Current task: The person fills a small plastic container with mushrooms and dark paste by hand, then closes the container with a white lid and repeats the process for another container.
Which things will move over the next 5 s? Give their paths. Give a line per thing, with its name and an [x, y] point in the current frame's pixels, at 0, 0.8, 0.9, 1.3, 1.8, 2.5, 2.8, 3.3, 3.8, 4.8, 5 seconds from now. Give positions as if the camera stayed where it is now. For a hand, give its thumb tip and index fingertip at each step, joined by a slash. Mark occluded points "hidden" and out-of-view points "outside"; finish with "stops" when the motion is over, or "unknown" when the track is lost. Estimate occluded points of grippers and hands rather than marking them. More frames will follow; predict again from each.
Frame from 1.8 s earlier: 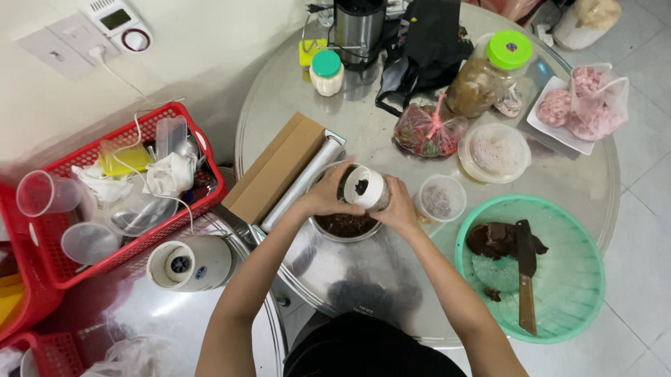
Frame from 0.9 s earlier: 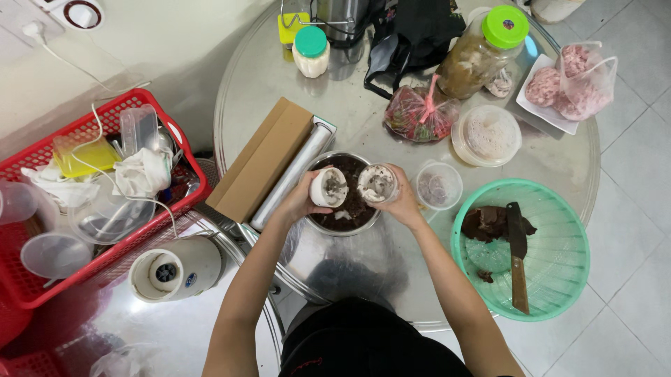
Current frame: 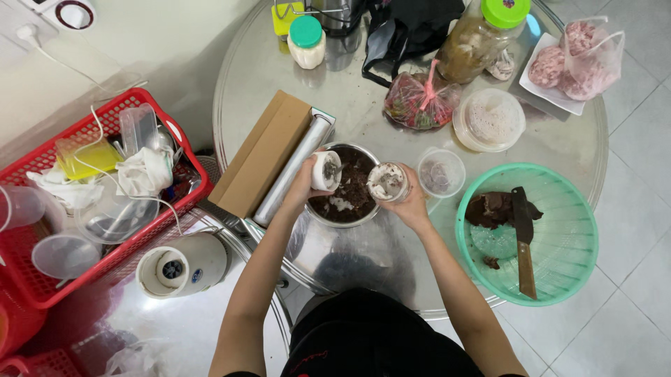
clear plastic blender cup: [388, 183] [382, 198] [378, 201] [369, 198] [370, 177] [388, 170] [383, 170] [386, 177] [386, 197] [389, 182] [397, 179]
white blender blade lid: [327, 171] [378, 250] stops
left hand: [313, 156]/[326, 149] [373, 236]/[373, 231] [373, 236]/[366, 225] [330, 204]/[331, 202] [365, 164]/[368, 179] [346, 164]/[341, 171] [343, 169]/[354, 162] [347, 167]/[349, 163] [365, 210]/[385, 206] [361, 178]/[365, 169] [351, 164]/[348, 167]
right hand: [377, 201]/[395, 165] [384, 208]/[384, 186] [383, 204]/[377, 192] [373, 184]/[362, 205] [364, 199]/[365, 168] [383, 189]/[395, 157] [378, 190]/[390, 157] [383, 198]/[390, 161] [400, 200]/[380, 178] [405, 194]/[396, 167] [410, 197]/[406, 165]

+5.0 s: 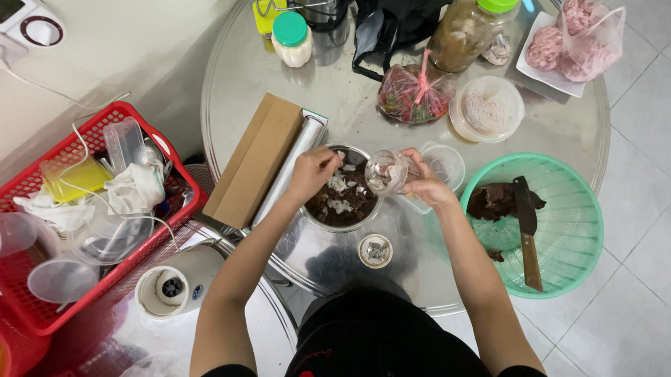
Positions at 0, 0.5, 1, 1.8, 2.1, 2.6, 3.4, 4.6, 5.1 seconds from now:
clear plastic blender cup: [389, 173] [389, 179] [373, 187] [381, 196] [392, 187] [394, 191] [396, 197] [394, 196] [381, 192]
left hand: [341, 161]/[338, 164] [326, 170]/[327, 173] [335, 169]/[334, 168] [334, 183]/[339, 169] [325, 198]/[334, 194] [331, 190]/[334, 191] [342, 206]/[349, 206] [331, 195]/[336, 193] [363, 190]/[366, 182]
right hand: [404, 191]/[398, 157] [400, 197]/[401, 165] [379, 210]/[382, 171] [380, 221]/[387, 176] [389, 212]/[402, 172] [390, 215]/[403, 180] [392, 221]/[407, 184] [390, 219]/[405, 186] [379, 218]/[393, 182]

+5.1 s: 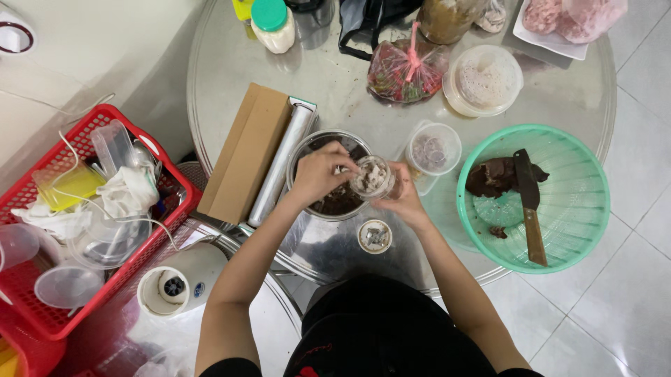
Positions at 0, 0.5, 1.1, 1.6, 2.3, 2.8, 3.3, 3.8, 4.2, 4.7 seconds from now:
clear plastic blender cup: [373, 178] [393, 182] [394, 182] [393, 184] [391, 184] [390, 180] [395, 186] [367, 178] [379, 185] [376, 186]
left hand: [354, 178]/[356, 169] [315, 178]/[325, 175] [324, 178]/[321, 177] [318, 177]/[320, 172] [337, 155]/[336, 155] [350, 166]/[346, 164] [347, 174]/[343, 171] [338, 170]/[334, 164] [323, 167]/[323, 166] [334, 186]/[328, 175]
right hand: [374, 204]/[385, 166] [392, 206]/[405, 169] [391, 207]/[406, 170] [391, 207]/[404, 171] [390, 206]/[405, 172] [387, 204]/[402, 170] [391, 209]/[409, 175] [367, 201]/[380, 166] [378, 208]/[393, 174] [377, 209]/[388, 175]

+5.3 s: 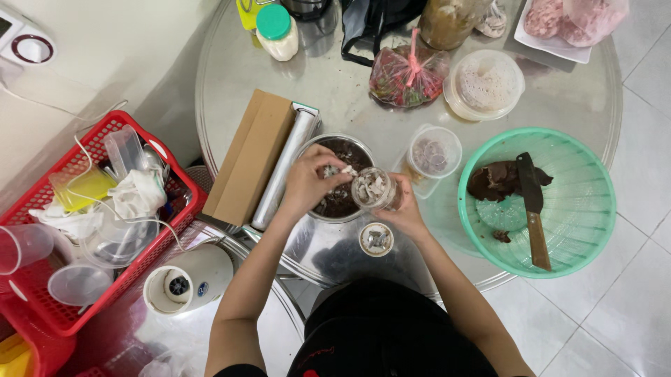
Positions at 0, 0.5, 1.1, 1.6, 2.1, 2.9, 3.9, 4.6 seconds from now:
clear plastic blender cup: [374, 190] [402, 207] [408, 227] [436, 225] [436, 225] [436, 225] [436, 225] [430, 238]
wooden-handled knife: [534, 212] [534, 212] [534, 212] [543, 202] [584, 214] [565, 184] [521, 182] [519, 181]
large dark brown paste block: [493, 181] [493, 181] [493, 181] [504, 175] [527, 195] [506, 197] [511, 196] [511, 196]
small dark brown paste piece: hidden hidden hidden hidden hidden [552, 208] [461, 240] [425, 234]
left hand: [349, 179]/[343, 168] [329, 187]/[331, 176] [330, 186]/[330, 152] [490, 170]/[493, 157] [528, 179]/[523, 176] [564, 183]/[566, 184] [456, 241]/[459, 235] [396, 268]/[364, 240]
right hand: [373, 211]/[387, 176] [392, 231]/[414, 198] [405, 248]/[431, 221] [519, 225]/[541, 190] [566, 230]/[570, 207] [570, 226]/[573, 190] [539, 218]/[546, 198] [432, 264]/[446, 228]

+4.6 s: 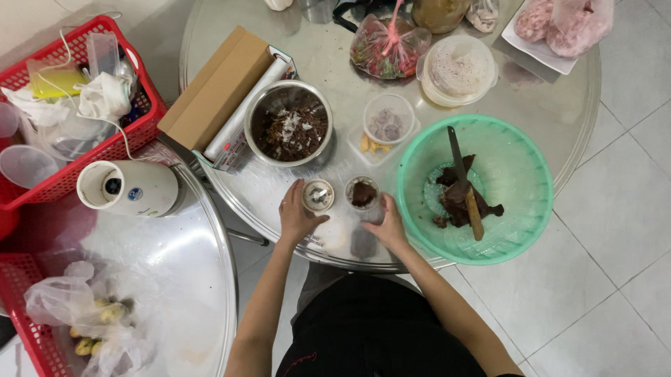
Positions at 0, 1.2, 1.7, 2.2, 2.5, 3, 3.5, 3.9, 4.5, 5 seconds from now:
clear plastic blender cup: [364, 196] [310, 100] [338, 100] [321, 89] [311, 87] [310, 82] [305, 96] [289, 108] [281, 104] [234, 126]
white blender blade lid: [318, 196] [290, 97] [332, 89] [313, 84] [298, 86] [300, 89] [305, 84] [288, 93] [270, 90] [224, 124]
small dark brown paste piece: [363, 194] [303, 99] hidden hidden hidden hidden hidden hidden hidden hidden
left hand: [325, 216]/[301, 181] [266, 109]/[272, 50] [313, 100]/[336, 38] [303, 95]/[307, 39] [303, 81]/[279, 51] [292, 54]/[276, 62] [257, 54]/[237, 28] [270, 70]/[237, 31] [263, 78]/[237, 59] [203, 111]/[193, 97]
right hand: [363, 224]/[383, 193] [304, 124]/[320, 84] [316, 109]/[341, 80] [301, 105]/[320, 69] [295, 104]/[314, 66] [296, 98]/[310, 61] [294, 110]/[307, 71] [288, 113]/[290, 87] [267, 119]/[287, 81] [223, 146]/[225, 107]

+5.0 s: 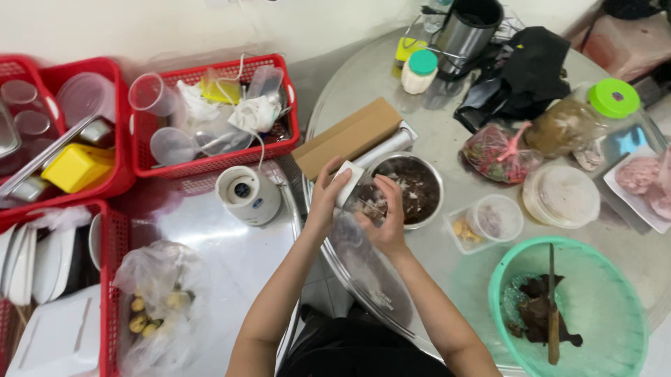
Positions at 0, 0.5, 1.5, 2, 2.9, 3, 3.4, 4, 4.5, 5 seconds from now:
clear plastic blender cup: [366, 195] [306, 206] [285, 186] [278, 181] [283, 173] stops
white blender blade lid: [346, 183] [280, 212] [283, 193] [276, 187] [284, 179] stops
left hand: [351, 175]/[338, 156] [280, 206]/[271, 188] [308, 210]/[261, 179] [304, 203]/[263, 173] [304, 196]/[263, 168] stops
right hand: [359, 213]/[378, 183] [307, 205]/[307, 190] [301, 197]/[254, 183] [284, 197]/[262, 186] [291, 224]/[303, 212] [288, 217]/[302, 209] [289, 215]/[302, 210] stops

